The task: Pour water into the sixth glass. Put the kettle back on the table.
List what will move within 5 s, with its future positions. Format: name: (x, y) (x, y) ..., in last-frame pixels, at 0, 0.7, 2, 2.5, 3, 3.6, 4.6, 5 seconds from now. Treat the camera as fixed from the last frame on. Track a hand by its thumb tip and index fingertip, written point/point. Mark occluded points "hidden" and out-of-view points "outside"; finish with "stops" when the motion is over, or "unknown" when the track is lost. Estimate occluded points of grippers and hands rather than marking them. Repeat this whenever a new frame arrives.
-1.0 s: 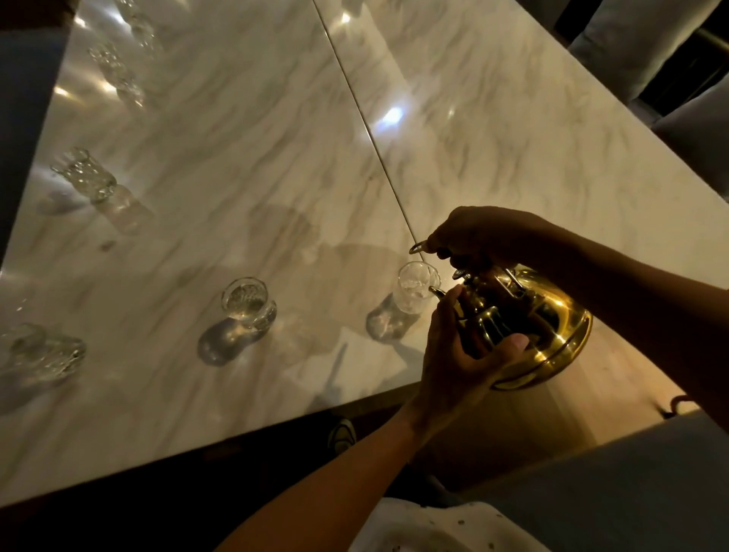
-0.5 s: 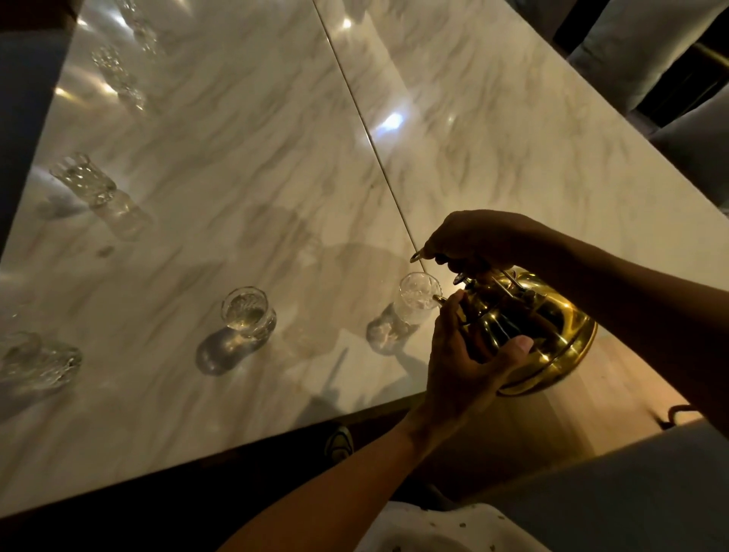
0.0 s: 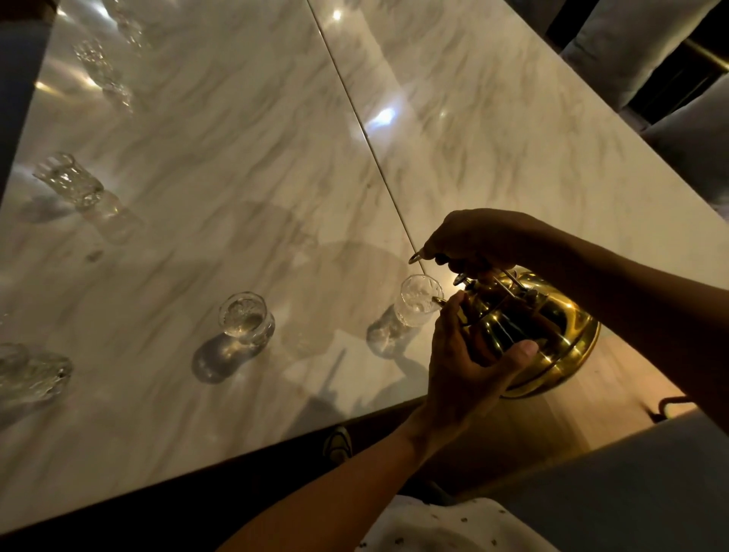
gold metal kettle: (531, 332) (519, 326) (509, 326) (511, 352) (498, 365) (486, 362) (462, 182) (412, 186)
left hand: (532, 344)/(477, 285) (535, 345)/(470, 279) (531, 352)/(466, 280) (523, 385)/(471, 304) (517, 416)/(474, 312) (487, 425)/(466, 318) (472, 222)/(420, 166) (425, 222)/(382, 173)
right hand: (425, 257)/(441, 268) (414, 250)/(428, 262) (418, 251)/(434, 263) (441, 271)/(457, 293) (480, 290)/(478, 326) (496, 302)/(482, 310) (447, 103)/(447, 131) (396, 126)/(398, 135)

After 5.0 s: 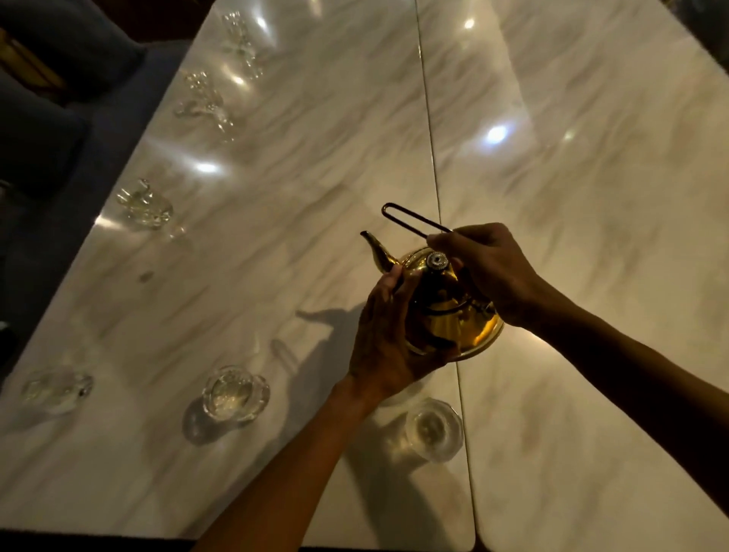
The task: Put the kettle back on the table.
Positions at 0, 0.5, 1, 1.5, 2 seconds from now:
gold metal kettle: (442, 304) (406, 292) (388, 284) stops
left hand: (458, 344)/(415, 268) (423, 326)/(385, 271) (406, 320)/(373, 264) (412, 319)/(376, 269) (412, 327)/(377, 265)
right hand: (428, 232)/(425, 249) (388, 239)/(384, 251) (392, 241)/(385, 259) (393, 236)/(394, 262) (393, 236)/(404, 257)

